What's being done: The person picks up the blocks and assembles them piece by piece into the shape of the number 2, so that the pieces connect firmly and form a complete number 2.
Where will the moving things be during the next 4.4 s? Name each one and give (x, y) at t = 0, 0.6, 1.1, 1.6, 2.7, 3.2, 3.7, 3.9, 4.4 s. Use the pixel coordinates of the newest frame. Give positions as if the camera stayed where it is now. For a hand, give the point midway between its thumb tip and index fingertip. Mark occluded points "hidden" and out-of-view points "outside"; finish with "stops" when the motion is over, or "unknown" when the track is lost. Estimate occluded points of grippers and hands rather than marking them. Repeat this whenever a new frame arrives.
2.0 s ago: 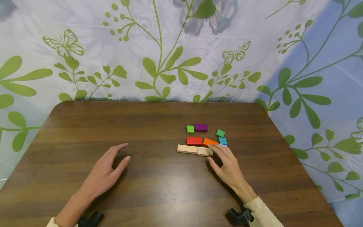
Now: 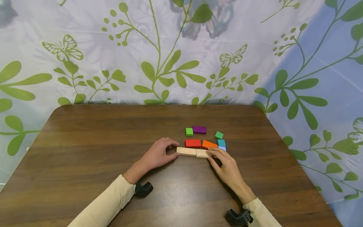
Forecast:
long plain wooden block: (186, 151) (186, 151) (185, 152) (179, 151) (166, 162) (162, 171) (161, 174) stops
left hand: (181, 150) (182, 152) (181, 152) (176, 153) (161, 165) (157, 174) (156, 178) stops

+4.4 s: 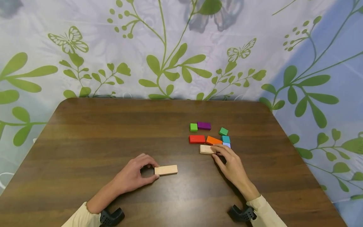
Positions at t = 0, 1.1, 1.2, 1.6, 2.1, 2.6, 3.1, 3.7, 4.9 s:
short plain wooden block: (208, 149) (208, 149) (208, 149) (208, 149) (208, 149) (207, 149) (207, 149) (206, 150) (197, 160)
right hand: (215, 152) (215, 152) (215, 152) (214, 153) (214, 153) (214, 153) (213, 151) (212, 153) (203, 163)

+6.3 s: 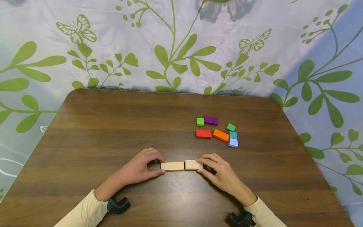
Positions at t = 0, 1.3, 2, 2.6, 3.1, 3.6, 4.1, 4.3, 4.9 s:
right hand: (200, 167) (198, 167) (198, 168) (198, 168) (198, 168) (197, 168) (199, 166) (200, 164) (204, 155)

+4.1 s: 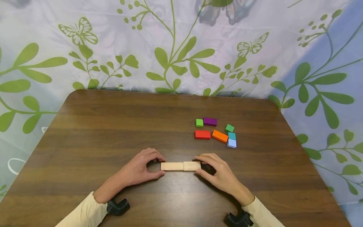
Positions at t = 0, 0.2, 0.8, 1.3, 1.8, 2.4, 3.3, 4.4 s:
right hand: (198, 166) (199, 164) (203, 156) (207, 146) (209, 137) (208, 134) (207, 136) (203, 137)

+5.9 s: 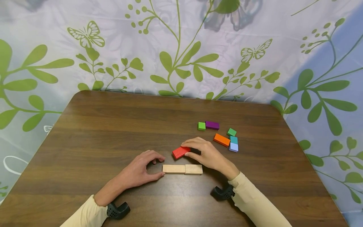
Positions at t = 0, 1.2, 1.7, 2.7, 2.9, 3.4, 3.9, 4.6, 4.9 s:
red block: (181, 152) (175, 156) stops
right hand: (186, 151) (180, 155) (181, 156) (180, 156) (181, 156) (185, 153) (191, 148) (204, 138) (210, 134)

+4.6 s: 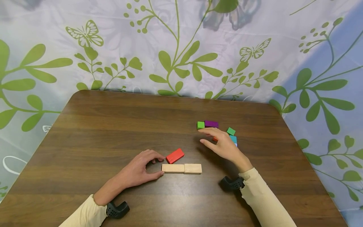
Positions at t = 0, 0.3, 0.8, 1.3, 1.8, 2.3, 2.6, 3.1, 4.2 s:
right hand: (203, 137) (209, 134) (215, 132) (217, 135) (218, 137) (218, 138) (218, 137) (215, 136) (207, 138)

